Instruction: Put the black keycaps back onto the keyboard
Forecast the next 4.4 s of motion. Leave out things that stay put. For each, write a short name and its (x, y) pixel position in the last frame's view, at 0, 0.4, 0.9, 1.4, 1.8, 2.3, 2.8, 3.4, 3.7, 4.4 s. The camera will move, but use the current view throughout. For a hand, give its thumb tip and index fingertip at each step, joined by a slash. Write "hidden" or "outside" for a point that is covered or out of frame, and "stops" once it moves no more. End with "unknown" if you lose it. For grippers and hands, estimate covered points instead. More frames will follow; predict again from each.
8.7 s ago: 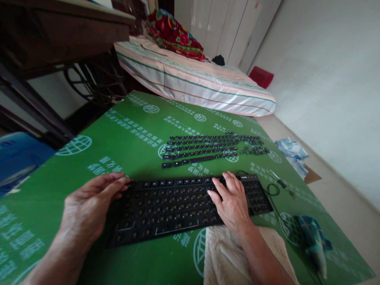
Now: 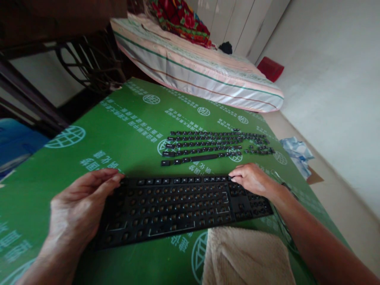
right hand: (233, 179)/(228, 181) (233, 179)/(230, 183) (234, 179)/(236, 186) (232, 179)/(234, 186) (234, 181)/(229, 179) (234, 183)/(230, 179) (234, 179)/(229, 178) (232, 178)/(230, 181) (232, 178)/(232, 183) (234, 178)/(235, 184)

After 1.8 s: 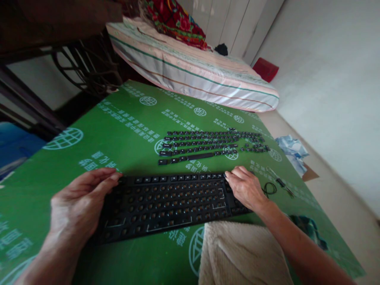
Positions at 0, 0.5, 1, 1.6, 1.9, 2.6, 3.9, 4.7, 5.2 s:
right hand: (229, 179)/(225, 176) (229, 180)/(226, 176) (229, 177)/(225, 175) (228, 175)/(225, 178) (227, 175)/(227, 180) (229, 175)/(231, 181) (229, 176)/(231, 180) (230, 176)/(231, 181) (229, 178)/(224, 179)

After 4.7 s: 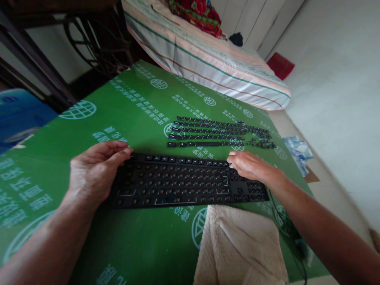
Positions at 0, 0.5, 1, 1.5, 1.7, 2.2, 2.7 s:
right hand: (234, 165)/(235, 170) (233, 167)/(228, 168) (231, 173)/(228, 163) stops

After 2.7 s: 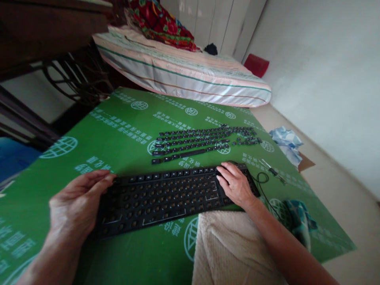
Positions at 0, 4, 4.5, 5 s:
black keycap: hidden (217, 121) (223, 165) (222, 168)
right hand: (220, 177)/(215, 169) (218, 122)/(216, 124) (225, 166)/(225, 171) (224, 169)/(222, 173)

